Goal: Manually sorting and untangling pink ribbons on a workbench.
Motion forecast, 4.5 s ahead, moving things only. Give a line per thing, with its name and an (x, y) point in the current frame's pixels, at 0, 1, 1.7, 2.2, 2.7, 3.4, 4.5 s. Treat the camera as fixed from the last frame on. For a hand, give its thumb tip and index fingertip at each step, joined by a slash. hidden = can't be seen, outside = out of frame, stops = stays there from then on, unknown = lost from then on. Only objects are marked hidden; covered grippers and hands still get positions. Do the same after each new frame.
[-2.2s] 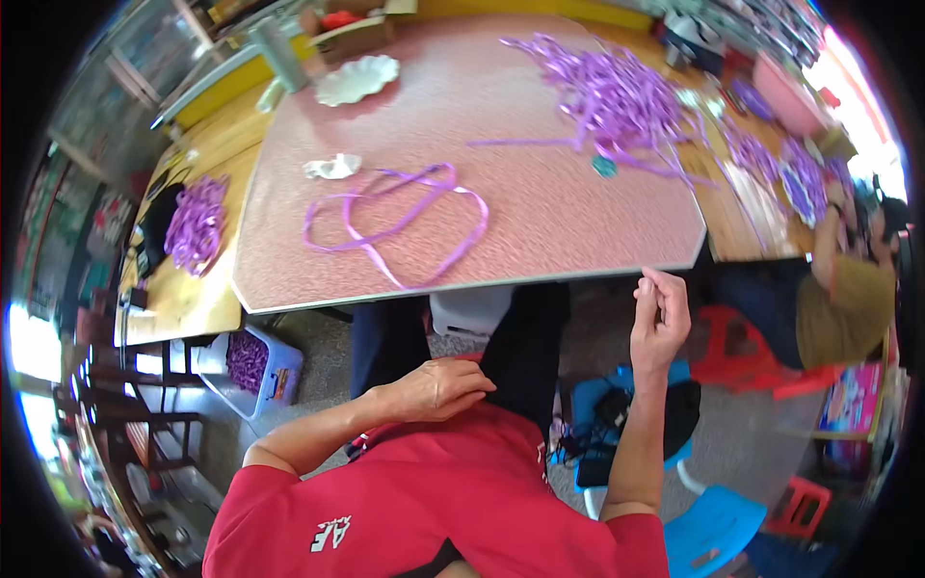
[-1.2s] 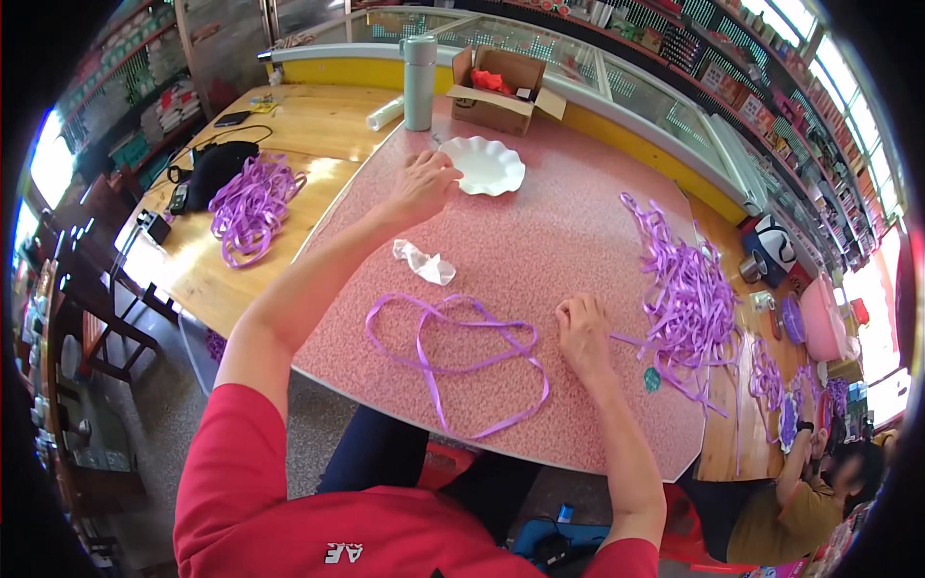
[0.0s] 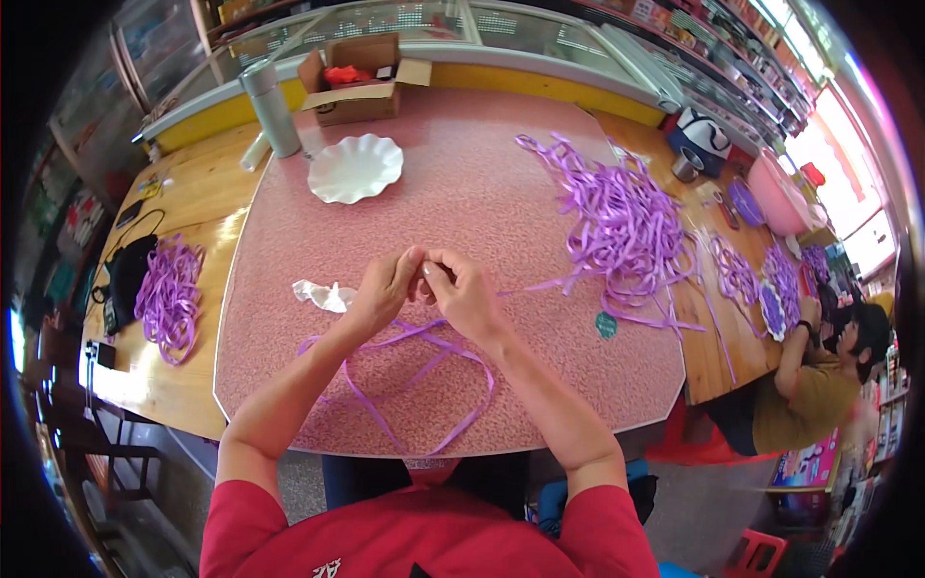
purple ribbon strand: (513, 292) (440, 271) (451, 266) (446, 261) (450, 266) (440, 265) (437, 269)
left hand: (418, 249)/(430, 271) (445, 258)/(451, 289) (452, 269)/(455, 277) (449, 269)/(445, 267) (458, 279)/(452, 271) (450, 270)/(451, 264) (449, 276)/(444, 268)
right hand: (430, 266)/(424, 260) (462, 274)/(462, 267) (475, 269)/(471, 255) (467, 262)/(465, 266) (468, 264)/(463, 268) (463, 272)/(459, 261) (461, 270)/(461, 271)

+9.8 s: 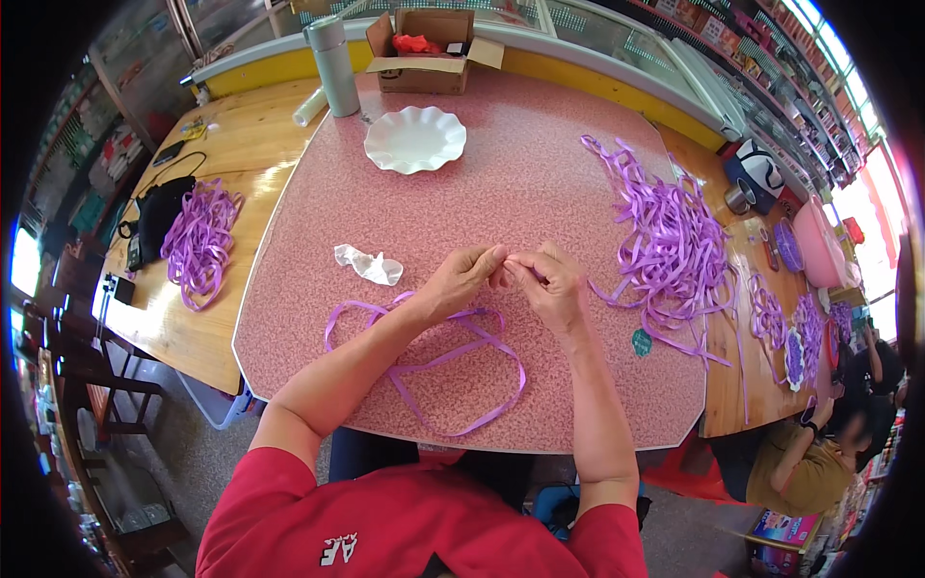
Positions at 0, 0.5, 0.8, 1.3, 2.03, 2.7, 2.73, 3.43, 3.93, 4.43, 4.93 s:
left hand: (503, 253)/(507, 270) (503, 265)/(503, 268) (495, 255)/(494, 255) (510, 270)/(501, 260) (492, 248)/(502, 252) (496, 256)/(501, 257) (496, 256)/(501, 257) (498, 264)/(501, 253) (497, 267)/(494, 256) (485, 237)/(492, 234) (494, 272)/(494, 274)
right hand: (513, 264)/(514, 259) (536, 248)/(534, 235) (515, 254)/(514, 256) (518, 252)/(513, 268) (508, 266)/(509, 259) (508, 263)/(512, 256) (508, 263)/(512, 256) (518, 254)/(515, 259) (509, 263)/(504, 258) (514, 257)/(510, 253) (522, 269)/(518, 266)

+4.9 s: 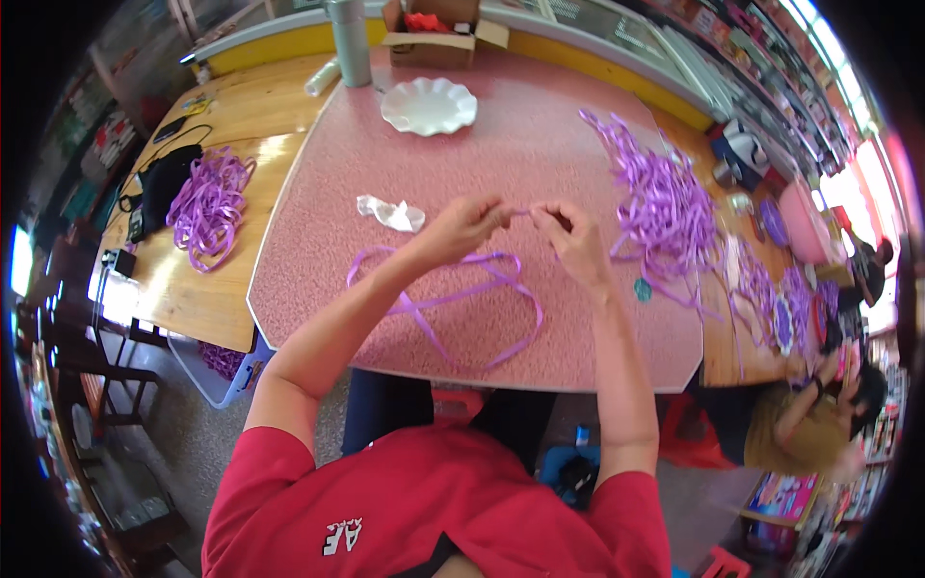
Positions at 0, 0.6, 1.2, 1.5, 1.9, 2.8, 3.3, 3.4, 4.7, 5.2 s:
purple ribbon strand: (520, 212) (515, 257) (584, 257) (577, 256) (591, 256) (531, 224) (526, 230) (528, 228) (607, 248) (542, 228)
left hand: (512, 216)/(509, 222) (517, 235)/(521, 239) (510, 246)/(503, 251) (509, 235)/(491, 266) (514, 228)/(498, 260) (513, 204)/(511, 234) (524, 224)/(520, 231) (523, 216)/(521, 228) (528, 238)/(533, 231) (533, 231)/(532, 233)
right hand: (537, 215)/(532, 214) (522, 245)/(514, 225) (516, 258)/(517, 249) (510, 262)/(513, 257) (520, 252)/(525, 248) (543, 232)/(544, 223) (533, 239)/(535, 227) (534, 239)/(536, 228) (543, 225)/(536, 239) (548, 227)/(544, 231)

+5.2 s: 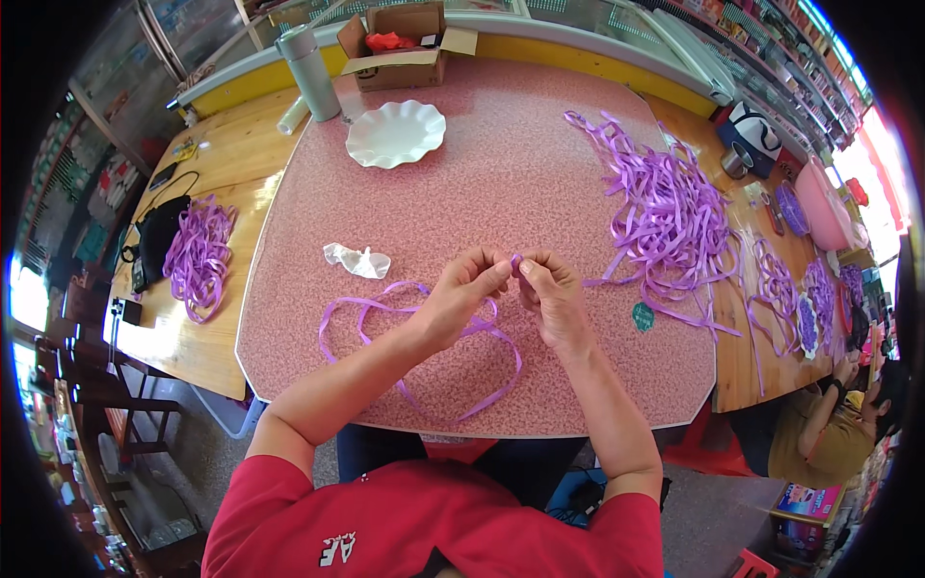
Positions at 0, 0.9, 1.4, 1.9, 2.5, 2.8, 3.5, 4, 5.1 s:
purple ribbon strand: (516, 264) (515, 269) (518, 267) (517, 267) (511, 273) (508, 273) (486, 300) (484, 300) (579, 328)
left hand: (506, 269)/(506, 271) (508, 274)/(510, 269) (510, 268)/(508, 258) (504, 275)/(507, 263) (505, 281)/(496, 274) (501, 282)/(496, 274) (480, 315)/(476, 300) (476, 309)/(473, 300) (437, 389)/(434, 382)
right hand: (524, 262)/(520, 267) (522, 276)/(523, 270) (524, 271)/(522, 271) (520, 267)/(520, 270) (517, 280)/(513, 275) (516, 283)/(513, 280) (495, 306)/(496, 304) (491, 307)/(493, 305) (459, 384)/(468, 379)

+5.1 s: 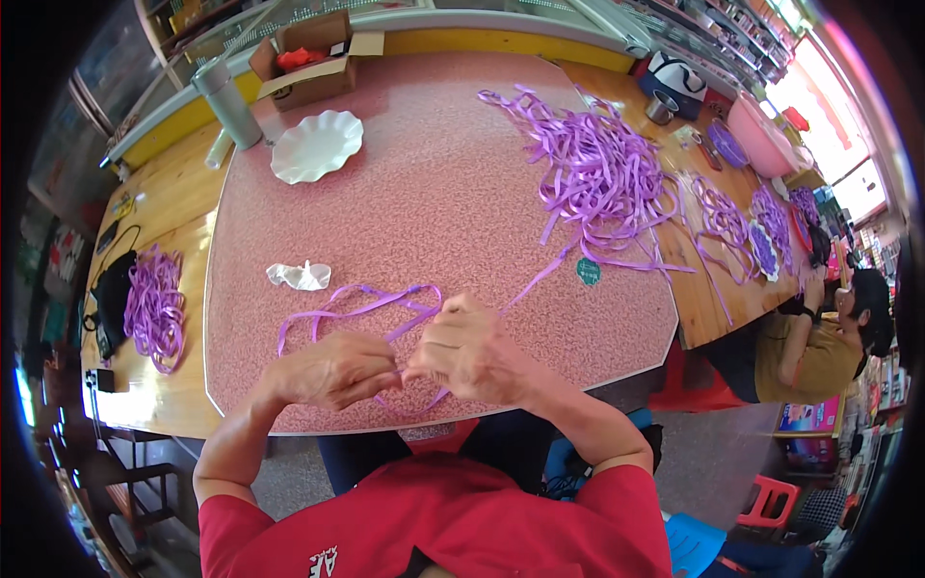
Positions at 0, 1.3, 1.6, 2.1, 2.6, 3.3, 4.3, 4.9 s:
purple ribbon strand: (520, 293) (447, 291) (422, 293) (416, 289) (525, 273) (439, 276) (431, 272) (424, 287)
left hand: (396, 381)/(392, 376) (424, 302)/(426, 303) (395, 290)/(393, 304) (402, 274)/(407, 299) (426, 277)/(428, 289) (418, 278)/(423, 289) (424, 292)/(421, 285) (414, 286)/(427, 284)
right hand: (415, 372)/(423, 365) (472, 277)/(471, 241) (437, 298)/(432, 283) (429, 289)/(423, 280) (438, 289)/(437, 278) (455, 279)/(446, 264) (440, 272)/(437, 280) (437, 298)/(435, 288)

